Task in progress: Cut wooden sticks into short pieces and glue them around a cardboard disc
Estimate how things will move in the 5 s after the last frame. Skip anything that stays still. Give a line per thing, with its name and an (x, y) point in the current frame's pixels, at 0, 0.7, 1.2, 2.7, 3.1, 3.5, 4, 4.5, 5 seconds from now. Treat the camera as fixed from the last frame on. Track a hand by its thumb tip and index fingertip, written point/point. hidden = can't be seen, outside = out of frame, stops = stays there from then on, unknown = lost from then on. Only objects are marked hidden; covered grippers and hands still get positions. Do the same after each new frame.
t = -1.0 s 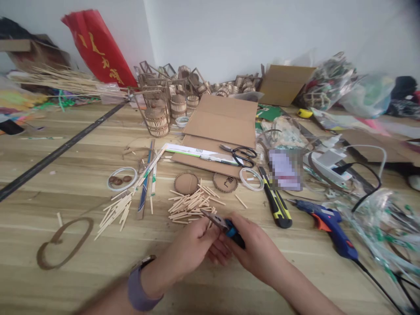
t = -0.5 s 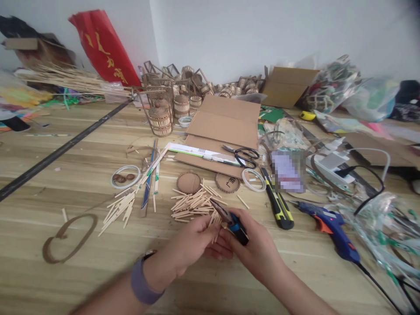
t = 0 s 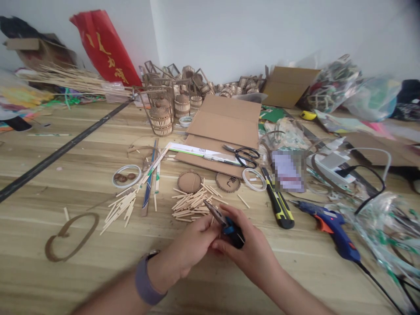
blue-handled pliers: (226, 224) (242, 208) (251, 200) (387, 244) (370, 230) (357, 219) (354, 222) (366, 227) (366, 227)
pile of short wooden sticks: (195, 204) (206, 206) (196, 204) (204, 208) stops
left hand: (225, 224)/(230, 226) (195, 194)/(199, 187) (224, 234)/(234, 225) (189, 214)/(197, 205) (188, 216)/(195, 207) (188, 214)/(194, 204) (192, 216)/(200, 205) (185, 203)/(192, 193) (192, 199)/(198, 189)
right hand: (215, 241)/(217, 206) (231, 215)/(232, 204) (248, 207)/(246, 198) (370, 240)/(369, 234) unknown

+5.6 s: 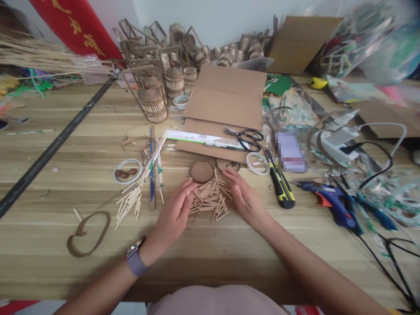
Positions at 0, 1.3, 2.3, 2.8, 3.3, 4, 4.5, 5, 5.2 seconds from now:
pile of short wooden sticks: (210, 197) (220, 208) (209, 209) (209, 209) (209, 209) (215, 216) (211, 214) (217, 221) (220, 219)
plain rimmed cardboard disc: (201, 171) (201, 171) (201, 177) (214, 170) (233, 160) (246, 159) (241, 161) (232, 169) (224, 171)
left hand: (192, 197)/(198, 186) (227, 198)/(229, 187) (193, 188)/(197, 181) (196, 175)/(201, 168) (221, 188)/(227, 185) (258, 206)/(259, 203) (230, 200)/(241, 195) (234, 229)/(245, 219) (211, 212)/(221, 202)
right hand: (231, 187)/(221, 175) (302, 216)/(298, 220) (218, 188)/(209, 188) (230, 180)/(225, 182) (246, 171)/(242, 173) (259, 174)/(254, 175) (253, 174)/(250, 176) (246, 179)/(241, 182) (236, 182)/(231, 185)

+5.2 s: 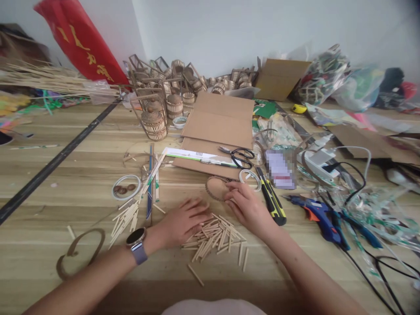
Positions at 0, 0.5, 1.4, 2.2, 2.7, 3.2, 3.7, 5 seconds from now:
pile of short wooden sticks: (215, 236) (218, 241) (211, 237) (210, 240) (212, 242) (209, 246) stops
plain rimmed cardboard disc: (218, 188) (203, 195) stops
blue hot glue gun: (319, 213) (319, 213) (319, 213) (319, 213) (319, 213) (319, 213) (319, 213) outside
left hand: (206, 229)/(216, 218) (206, 252)/(219, 240) (208, 244)/(217, 228) (211, 236)/(216, 219) (210, 253)/(218, 235) (191, 230)/(195, 237) (184, 204)/(186, 202) (182, 204)/(185, 197)
right hand: (229, 198)/(225, 201) (216, 203)/(210, 204) (218, 230)/(213, 213) (217, 225)/(208, 213) (218, 231)/(207, 226) (242, 214)/(236, 213) (290, 198)/(290, 198) outside

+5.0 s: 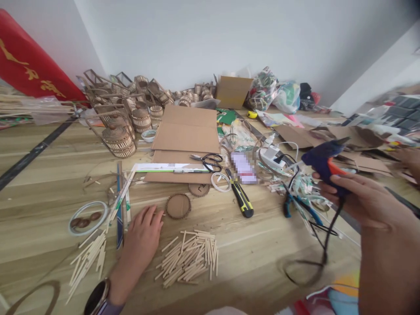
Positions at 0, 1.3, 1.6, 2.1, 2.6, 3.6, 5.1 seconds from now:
blue hot glue gun: (324, 161) hidden (230, 203) (222, 201) (219, 209) (214, 219) (213, 217)
left hand: (159, 220)/(161, 212) (217, 269)/(213, 237) (225, 279)/(217, 249) (188, 218)/(188, 192) (186, 217)/(185, 195) stops

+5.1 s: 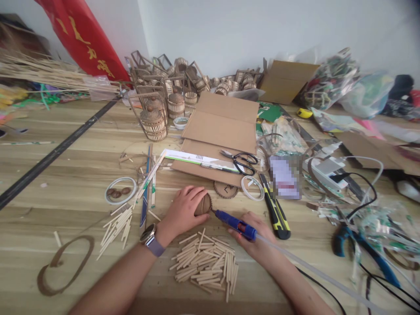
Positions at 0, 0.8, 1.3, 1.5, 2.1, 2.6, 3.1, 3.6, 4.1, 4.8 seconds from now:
blue hot glue gun: (239, 226) (239, 225) (241, 222) (251, 211) (253, 209) (252, 210) (255, 207) stops
single short wooden stick: hidden hidden hidden hidden (179, 206) (172, 210) (215, 203) (214, 204) (211, 206) (209, 206)
left hand: (207, 214)/(208, 192) (207, 214)/(209, 193) (207, 214)/(209, 192) (208, 216)/(208, 192) (171, 205)/(174, 207) (161, 209)/(163, 214) (208, 207)/(209, 211) (208, 217)/(209, 190) (205, 214)/(208, 189) (205, 214)/(209, 189)
right hand: (230, 226)/(238, 233) (230, 225)/(237, 232) (231, 224)/(234, 225) (238, 215)/(237, 218) (247, 214)/(250, 220) (252, 216)/(254, 215) (213, 206)/(210, 205) (218, 206)/(214, 209) (216, 210)/(212, 212) (213, 208)/(209, 211)

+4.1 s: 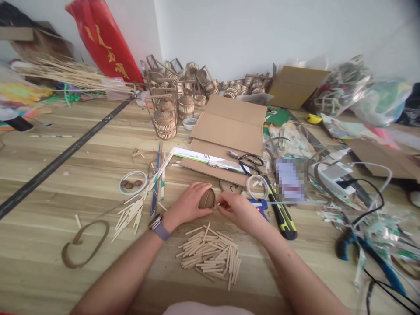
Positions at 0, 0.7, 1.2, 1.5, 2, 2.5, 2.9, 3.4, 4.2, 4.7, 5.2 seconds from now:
blue hot glue gun: (259, 207) (259, 207) (259, 207) (259, 207) (259, 207) (255, 209) (262, 209) (242, 212) (227, 199) (224, 198) (223, 196)
single short wooden stick: (217, 202) (215, 202) (214, 202) (214, 202) (214, 197) (207, 204) (207, 204) (205, 204) stops
left hand: (210, 210)/(214, 186) (210, 210)/(215, 187) (211, 210)/(216, 189) (211, 209)/(216, 188) (209, 205)/(215, 188) (203, 206)/(212, 190) (203, 205)/(211, 191) (199, 208)/(201, 206) (201, 208)/(203, 205) stops
right hand: (221, 206)/(218, 208) (219, 205)/(215, 207) (219, 204)/(214, 207) (218, 204)/(214, 207) (223, 203)/(217, 197) (259, 222)/(261, 223) (259, 221)/(260, 218) (234, 218)/(227, 209) (222, 206)/(224, 208) (219, 205)/(225, 207) (218, 205)/(226, 206)

